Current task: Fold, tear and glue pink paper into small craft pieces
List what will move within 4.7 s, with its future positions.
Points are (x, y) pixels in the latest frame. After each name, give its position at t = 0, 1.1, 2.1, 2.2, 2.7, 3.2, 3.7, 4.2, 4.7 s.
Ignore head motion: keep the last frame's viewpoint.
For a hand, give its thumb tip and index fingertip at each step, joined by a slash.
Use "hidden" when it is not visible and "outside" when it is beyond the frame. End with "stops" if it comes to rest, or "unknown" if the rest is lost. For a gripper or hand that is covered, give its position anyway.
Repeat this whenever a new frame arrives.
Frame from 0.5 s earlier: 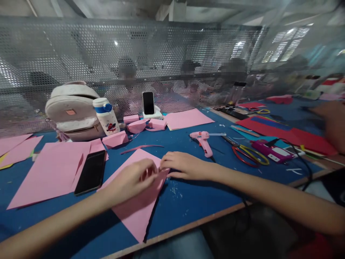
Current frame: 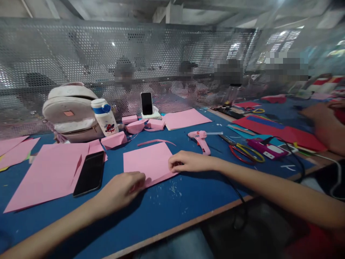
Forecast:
left hand: (143, 185)/(140, 190) (136, 178)/(135, 186) (125, 180)/(126, 187) (127, 179)/(134, 181) (153, 213)/(159, 186) (146, 206)/(154, 186) (130, 205)/(134, 190) (132, 177)/(135, 181) (153, 170)/(150, 178)
right hand: (172, 171)/(174, 174) (157, 176)/(162, 176) (160, 173)/(163, 175) (160, 173)/(163, 175) (160, 175)/(163, 175) (161, 175)/(165, 176) (160, 174)/(164, 176) (170, 168)/(175, 171) (165, 174)/(169, 175)

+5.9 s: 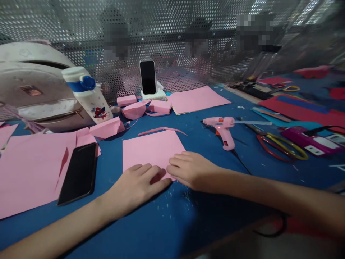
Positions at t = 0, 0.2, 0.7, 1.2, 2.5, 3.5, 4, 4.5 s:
pink paper sheet: (154, 157) (154, 157) (155, 157) (155, 155) (155, 156) (156, 164) (155, 160) (153, 156)
left hand: (159, 182)/(170, 175) (158, 186)/(168, 179) (150, 187)/(169, 180) (158, 188)/(183, 176) (158, 182)/(187, 174) (89, 214)/(123, 198) (153, 187)/(151, 189) (154, 185)/(152, 189)
right hand: (171, 174)/(174, 175) (171, 175)/(174, 175) (171, 176)/(177, 175) (177, 166)/(185, 168) (179, 160)/(183, 164) (187, 172)/(191, 174) (179, 180)/(179, 183) (166, 183)/(170, 181)

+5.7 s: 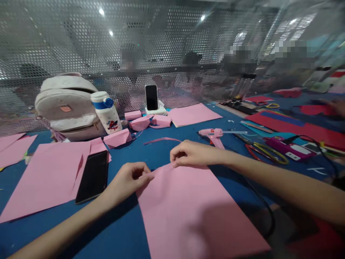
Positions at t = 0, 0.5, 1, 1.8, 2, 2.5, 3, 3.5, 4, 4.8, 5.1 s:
pink paper sheet: (191, 212) (183, 206) (186, 193) (187, 193) (188, 193) (186, 190) (186, 189) (176, 196) (171, 198) (170, 202) (169, 209)
left hand: (155, 175)/(150, 181) (150, 173)/(150, 179) (149, 175)/(156, 174) (146, 187)/(159, 175) (148, 191)/(163, 176) (146, 192)/(163, 177) (147, 193)/(164, 176) (148, 174)/(157, 163) (148, 176)/(160, 169) (136, 182)/(148, 176) (120, 191)/(135, 185)
right hand: (174, 165)/(175, 167) (162, 166)/(164, 170) (163, 168)/(159, 170) (165, 163)/(164, 167) (165, 162)/(166, 167) (168, 171)/(165, 168) (177, 162)/(174, 164) (170, 158)/(170, 162) (170, 165)/(169, 168) (183, 160)/(185, 165) (179, 162)/(180, 165)

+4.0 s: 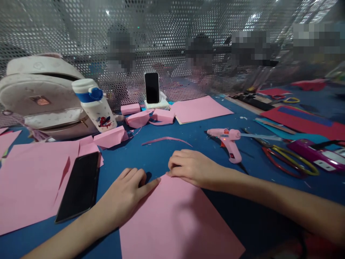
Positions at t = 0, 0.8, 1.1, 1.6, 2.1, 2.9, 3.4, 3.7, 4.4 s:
pink paper sheet: (172, 219) (171, 225) (171, 235) (161, 229) (160, 224) (187, 249) outside outside outside
left hand: (145, 188)/(160, 179) (130, 197)/(145, 188) (109, 211)/(128, 199) (152, 184)/(151, 185) (165, 170)/(162, 172) (137, 187)/(129, 201) (161, 195)/(156, 204) (164, 201)/(158, 210) (130, 184)/(122, 193)
right hand: (172, 174)/(170, 177) (189, 168)/(190, 174) (184, 172)/(184, 174) (177, 181)/(176, 178) (185, 189)/(181, 180) (198, 178)/(203, 184) (174, 201)/(164, 193) (168, 201)/(162, 193) (222, 201)/(226, 207)

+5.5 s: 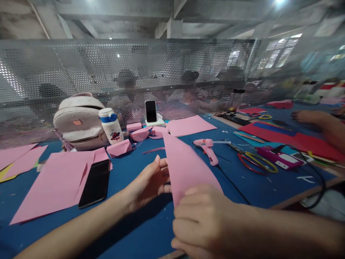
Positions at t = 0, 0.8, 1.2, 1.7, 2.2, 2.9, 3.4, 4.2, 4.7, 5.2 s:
pink paper sheet: (190, 176) (174, 198) (169, 185) (172, 183) (188, 199) (185, 198) (185, 198) (182, 197) (178, 195) (178, 195)
left hand: (164, 155)/(180, 165) (159, 174)/(156, 169) (154, 184)/(156, 182) (151, 191)/(148, 189) (154, 177)/(151, 185) (153, 179)/(150, 187) (153, 178)/(150, 186) (154, 174)/(148, 183) (151, 168)/(147, 177) (151, 174)/(144, 182)
right hand: (171, 244)/(190, 244) (154, 158)/(156, 162) (160, 150)/(162, 153) (164, 146)/(165, 150) (158, 165)/(159, 171) (155, 178)/(156, 184) (155, 176)/(155, 182) (153, 171)/(156, 176) (155, 168)/(156, 172) (156, 167)/(159, 172)

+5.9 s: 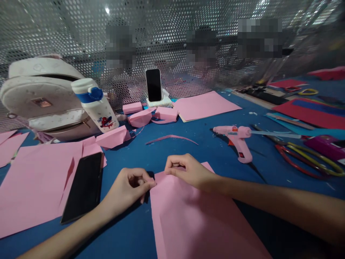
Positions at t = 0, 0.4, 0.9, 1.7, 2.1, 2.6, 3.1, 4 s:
pink paper sheet: (201, 218) (200, 218) (200, 216) (199, 216) (199, 216) (198, 215) (197, 214) (189, 206)
left hand: (158, 181)/(152, 188) (160, 183)/(147, 189) (160, 181)/(150, 188) (159, 187)/(148, 191) (156, 189)/(152, 191) (158, 193)/(148, 197) (159, 196)/(150, 199) (159, 200)/(152, 196)
right hand: (165, 169)/(171, 176) (166, 165)/(171, 171) (167, 164)/(173, 170) (168, 164)/(174, 170) (167, 163)/(173, 169) (167, 163)/(174, 169) (168, 161)/(174, 167) (172, 153)/(176, 159)

